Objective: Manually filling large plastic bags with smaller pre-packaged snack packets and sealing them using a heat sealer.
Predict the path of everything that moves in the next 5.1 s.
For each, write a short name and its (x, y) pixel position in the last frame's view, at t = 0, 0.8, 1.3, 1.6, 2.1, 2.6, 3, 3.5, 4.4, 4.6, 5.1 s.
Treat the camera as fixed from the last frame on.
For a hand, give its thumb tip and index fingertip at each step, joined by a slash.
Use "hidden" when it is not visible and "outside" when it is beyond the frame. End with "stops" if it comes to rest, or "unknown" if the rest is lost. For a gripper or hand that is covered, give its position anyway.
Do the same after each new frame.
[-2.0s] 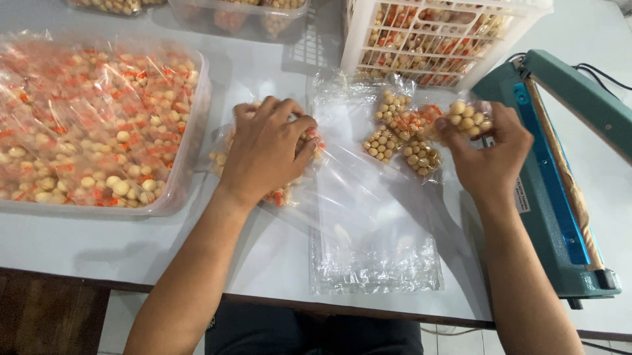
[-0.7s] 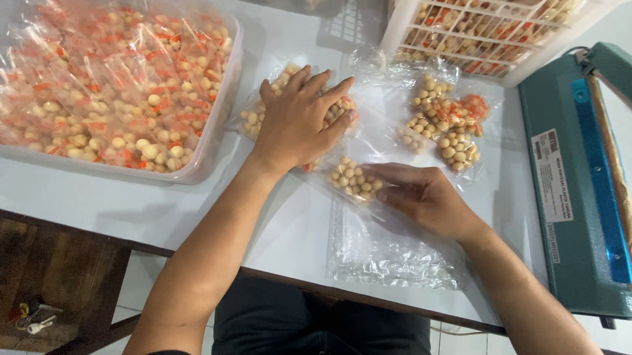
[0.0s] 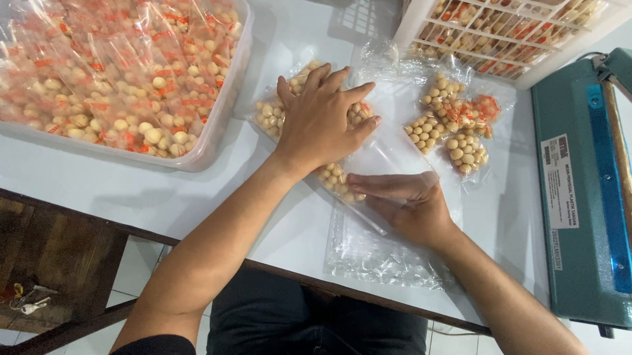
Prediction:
small packet of round snacks: (339, 183) (342, 172) (352, 173) (354, 176) (363, 175) stops
small packet of round snacks: (466, 154) (466, 154) (466, 154) (466, 154) (466, 154) (479, 155) (438, 219) (408, 192) (377, 177) (377, 176) hidden
large clear bag of snack packets: (331, 141) (326, 134) (335, 128) (337, 129) (345, 127) stops
left hand: (379, 121)/(372, 88) (367, 130)/(356, 82) (372, 117)/(373, 78) (372, 119)/(373, 79) (371, 125)/(376, 84) (370, 125)/(377, 85) (371, 124)/(376, 85) (372, 121)/(377, 84) (372, 120)/(377, 82) (370, 122)/(378, 80) (366, 125)/(377, 80)
right hand: (363, 198)/(352, 189) (369, 192)/(361, 168) (376, 189)/(373, 179) (378, 193)/(373, 182) (431, 220)/(406, 183) (466, 164)/(471, 135) (440, 217)/(408, 198) (413, 208)/(397, 173) (363, 193)/(365, 152) (364, 190)/(366, 150) (404, 220)/(388, 170)

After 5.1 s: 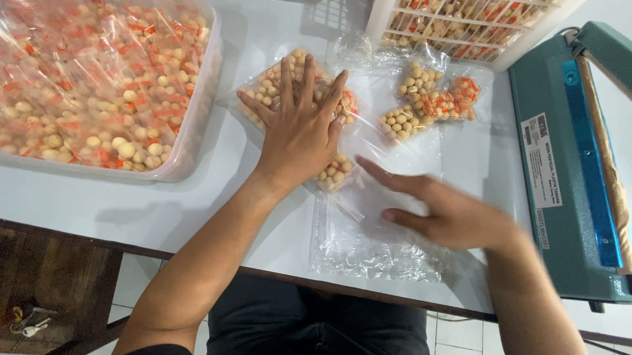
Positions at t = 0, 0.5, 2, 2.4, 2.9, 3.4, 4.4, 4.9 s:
small packet of round snacks: (401, 122) (403, 125) (399, 187) (401, 197) (361, 147) (347, 149) hidden hidden
small packet of round snacks: (437, 106) (437, 106) (437, 106) (437, 106) (437, 106) (437, 106) (437, 106) (444, 120)
left hand: (341, 120)/(348, 74) (341, 119)/(348, 74) (332, 110)/(338, 68) (332, 108)/(338, 67) (341, 105)/(339, 63) (349, 116)/(350, 69) (345, 121)/(350, 75) (338, 111)/(342, 69)
right hand: (384, 213)/(364, 165) (407, 145)/(394, 111) (393, 184)/(379, 173) (403, 182)/(379, 156) (386, 172)/(365, 123) (361, 167)/(352, 129) (390, 195)/(361, 152) (449, 130)/(448, 111)

